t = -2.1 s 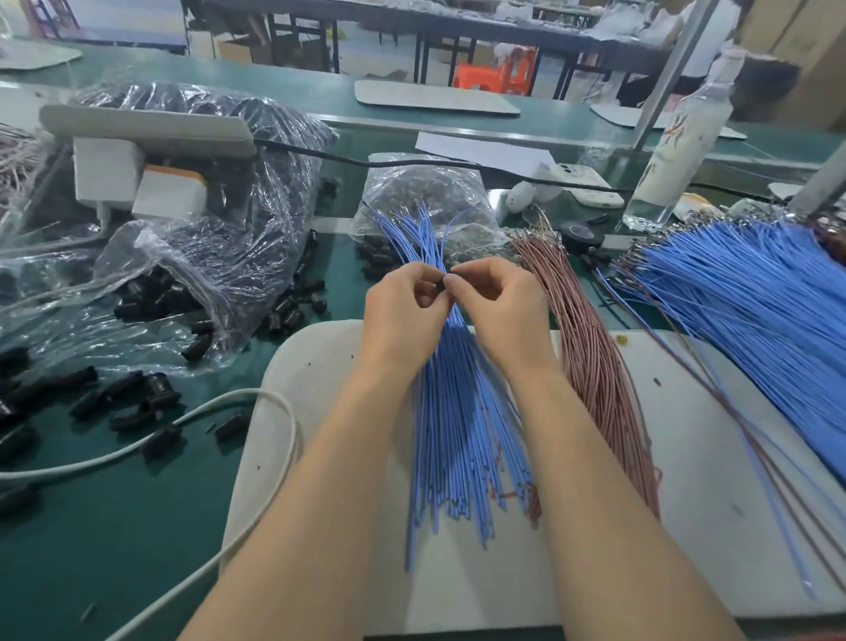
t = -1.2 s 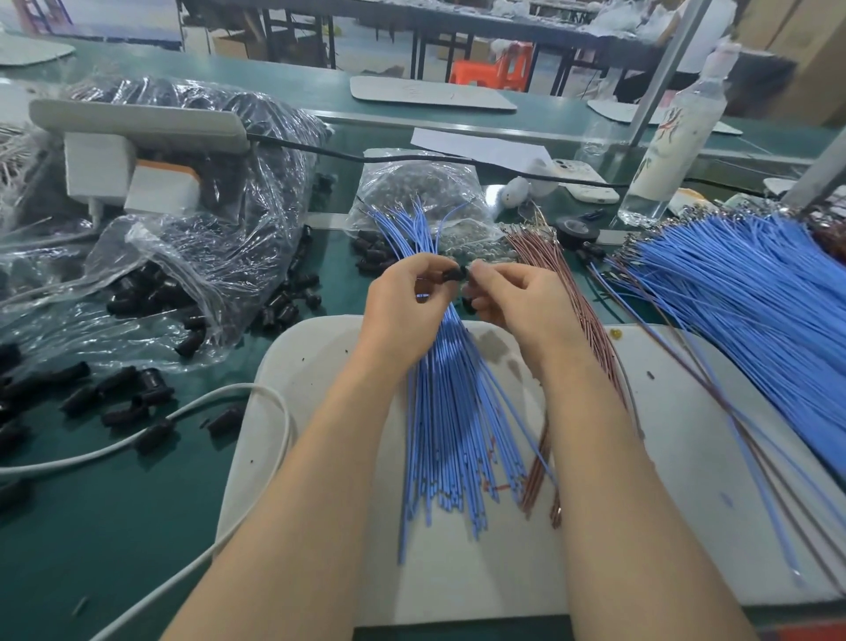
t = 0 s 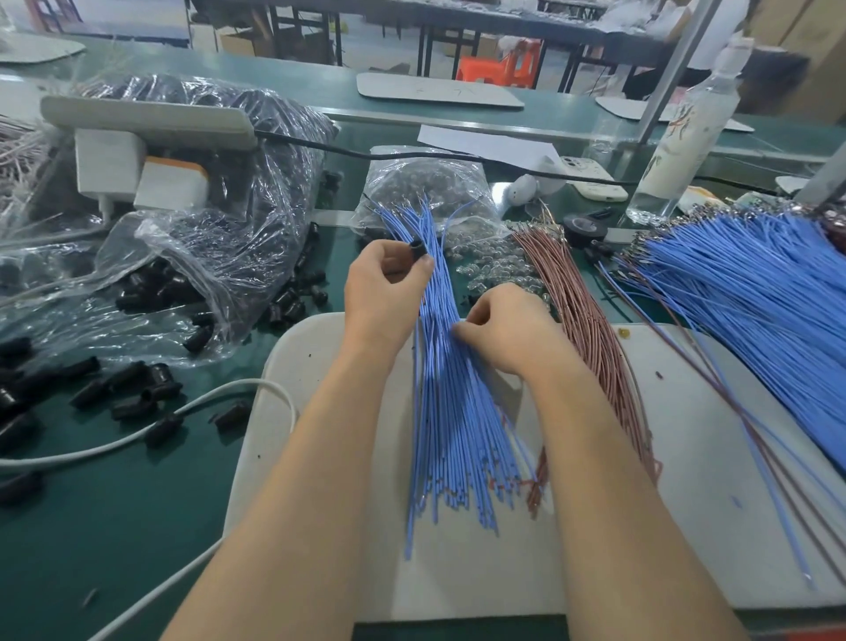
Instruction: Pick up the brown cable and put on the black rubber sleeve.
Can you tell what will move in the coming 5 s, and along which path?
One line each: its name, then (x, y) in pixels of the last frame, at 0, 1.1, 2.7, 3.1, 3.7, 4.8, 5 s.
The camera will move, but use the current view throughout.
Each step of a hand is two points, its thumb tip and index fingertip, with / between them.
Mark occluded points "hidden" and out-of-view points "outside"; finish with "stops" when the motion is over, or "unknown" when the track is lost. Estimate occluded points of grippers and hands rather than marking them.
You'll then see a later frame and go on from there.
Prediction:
black rubber sleeve: (416, 248) (468, 261) (466, 268) (432, 242) (430, 249) (417, 242) (405, 248)
blue cable: (478, 370) (550, 238) (541, 234) (415, 439) (420, 458) (421, 459) (414, 438)
left hand: (430, 255)/(417, 251) (475, 275)/(478, 270) (474, 272)/(472, 266) (424, 236)/(442, 253) (430, 258)/(446, 260) (421, 250)/(428, 257) (409, 251)/(418, 258)
right hand: (449, 324)/(466, 338) (515, 242)/(515, 240) (478, 248)/(473, 257) (428, 254)/(432, 234) (436, 257)/(431, 273) (422, 292)/(428, 315) (538, 292)/(558, 285)

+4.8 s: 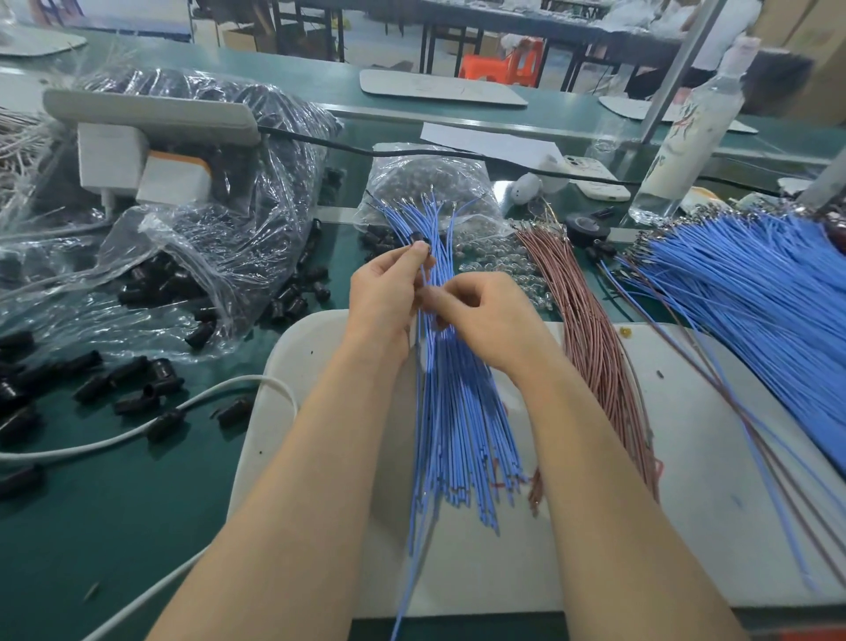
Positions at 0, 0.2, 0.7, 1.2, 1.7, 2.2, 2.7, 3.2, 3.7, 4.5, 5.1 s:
black rubber sleeve: (419, 239) (407, 245) (422, 240) (506, 286) (509, 256) (490, 273) (474, 273) stops
blue cable: (422, 456) (414, 434) (410, 433) (428, 447) (448, 442) (423, 441) (390, 453) hidden hidden hidden hidden
brown cable: hidden hidden hidden (662, 238) (496, 345) (528, 287) (565, 221) (561, 205) (564, 208) (572, 202) (566, 213)
left hand: (423, 247)/(430, 254) (411, 248)/(420, 255) (427, 247)/(436, 249) (504, 296)/(511, 300) (508, 271)/(527, 281) (492, 285)/(497, 286) (471, 281)/(480, 277) (472, 286)/(475, 273) (475, 287)/(477, 274) (481, 284)/(482, 278) (476, 279)/(478, 273)
right hand: (424, 289)/(430, 312) (539, 290)/(559, 283) (569, 275)/(568, 275) (603, 238)/(610, 228) (528, 231)/(500, 246) (544, 230)/(536, 223) (558, 219)/(550, 221) (532, 220)/(522, 228) (536, 218)/(528, 227) (547, 227)/(530, 222) (500, 246)/(504, 256)

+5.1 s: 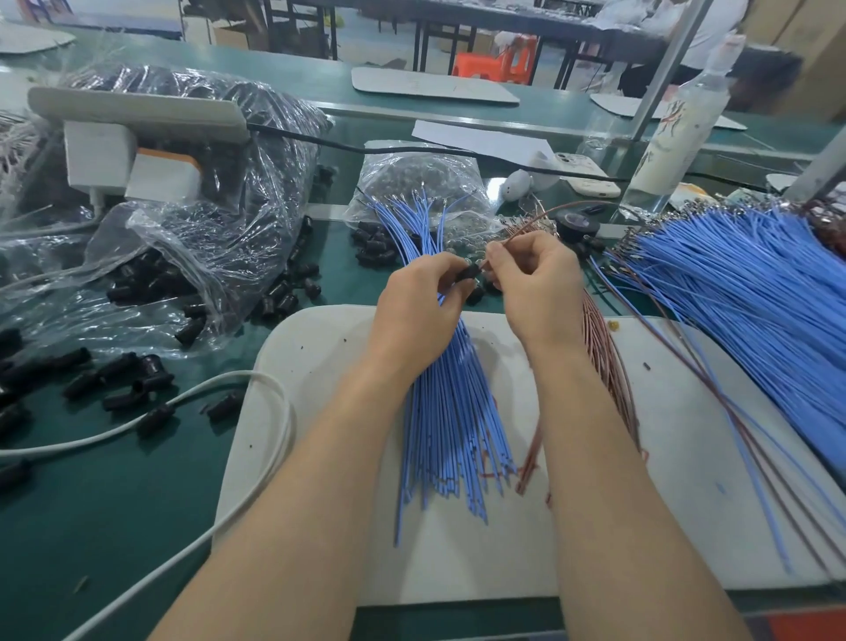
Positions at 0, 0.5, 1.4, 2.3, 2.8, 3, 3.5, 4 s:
black rubber sleeve: (468, 272) (463, 254) (466, 249) (459, 260) (465, 269) (462, 267) (471, 262) (448, 235)
blue cable: hidden (386, 436) (414, 412) hidden hidden hidden hidden (391, 415)
brown cable: (555, 209) (558, 227) (556, 217) (559, 210) (537, 221) (550, 230) (558, 226) (503, 191)
left hand: (467, 275)/(469, 269) (465, 261)/(464, 257) (466, 256)/(470, 253) (458, 268)/(461, 262) (462, 272)/(467, 263) (457, 271)/(462, 261) (469, 268)/(477, 265) (453, 244)/(457, 247)
right hand: (490, 242)/(494, 251) (534, 229)/(521, 232) (513, 240)/(499, 236) (521, 224)/(509, 225) (486, 243)/(482, 254) (479, 250)/(479, 261) (485, 236)/(480, 251) (460, 246)/(453, 264)

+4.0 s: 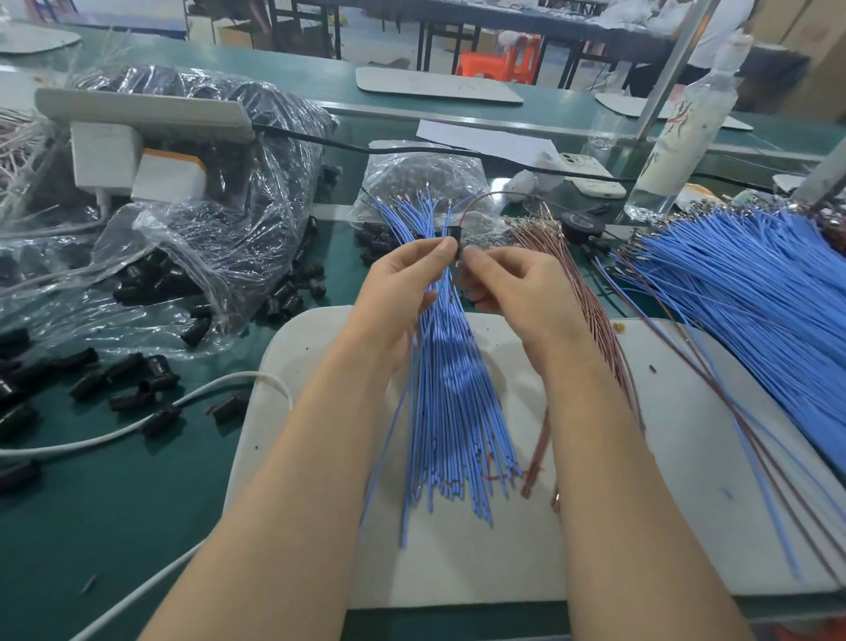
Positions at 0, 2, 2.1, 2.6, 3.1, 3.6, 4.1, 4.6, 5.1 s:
black rubber sleeve: (453, 237) hidden (416, 229) (441, 233) (439, 232) (426, 227) (422, 229) (432, 243) (439, 244)
blue cable: (395, 416) hidden (393, 416) (402, 423) (399, 414) (392, 388) (390, 395) (392, 405) (391, 422)
brown cable: (509, 193) hidden (419, 427) (427, 423) (427, 434) (425, 434) (416, 441) (426, 451) (426, 454)

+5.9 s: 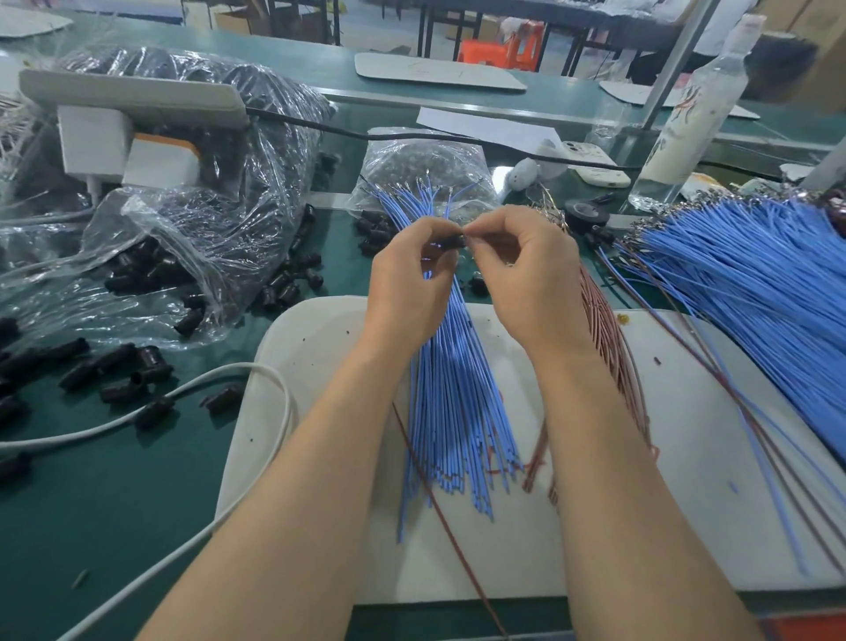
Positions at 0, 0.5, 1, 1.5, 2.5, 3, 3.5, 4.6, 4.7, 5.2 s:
black rubber sleeve: (451, 242) (466, 255) (401, 220) (414, 229) (442, 244) (457, 255) (465, 266) (438, 229) stops
brown cable: (412, 456) (385, 457) (386, 432) (388, 438) (380, 476) (376, 566) hidden (377, 500) (377, 500) (378, 508)
left hand: (446, 254)/(467, 237) (468, 257)/(469, 249) (404, 222)/(401, 224) (414, 236)/(411, 226) (437, 260)/(450, 240) (448, 259)/(460, 243) (460, 274)/(463, 267) (433, 245)/(446, 224) (433, 247)/(446, 225) (436, 247)/(451, 230)
right hand: (477, 237)/(465, 229) (490, 243)/(479, 236) (497, 255)/(492, 236) (468, 244)/(471, 241) (468, 238)/(459, 229) (477, 244)/(468, 232) (478, 253)/(469, 243) (487, 243)/(471, 232) (483, 241)/(457, 228) (473, 229)/(472, 216)

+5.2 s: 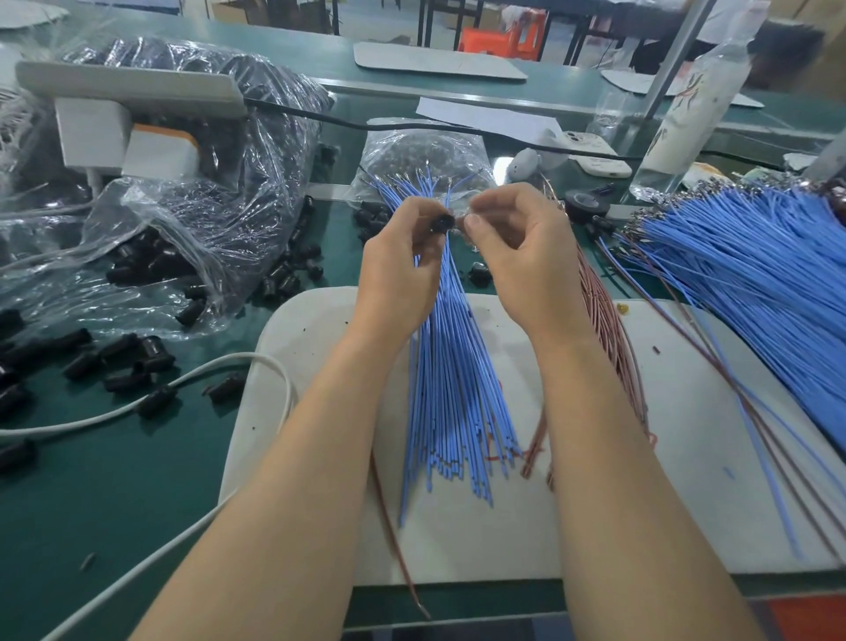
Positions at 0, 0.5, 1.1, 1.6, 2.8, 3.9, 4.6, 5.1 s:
black rubber sleeve: (443, 222) (447, 228) (448, 234) (442, 236) (448, 245) (434, 242) (428, 237) (425, 236)
brown cable: (379, 496) (378, 510) (383, 541) (380, 553) (382, 562) (374, 546) stops
left hand: (435, 237)/(451, 220) (435, 240)/(455, 223) (427, 245)/(434, 251) (436, 242)/(441, 262) (441, 245)/(452, 243) (439, 248)/(443, 236) (432, 242)/(435, 231) (427, 242)/(434, 230)
right hand: (472, 219)/(471, 206) (486, 217)/(466, 205) (437, 238)/(451, 234) (479, 220)/(466, 207) (473, 231)/(460, 228) (493, 231)/(483, 217) (480, 238)/(472, 225) (456, 236)/(447, 224)

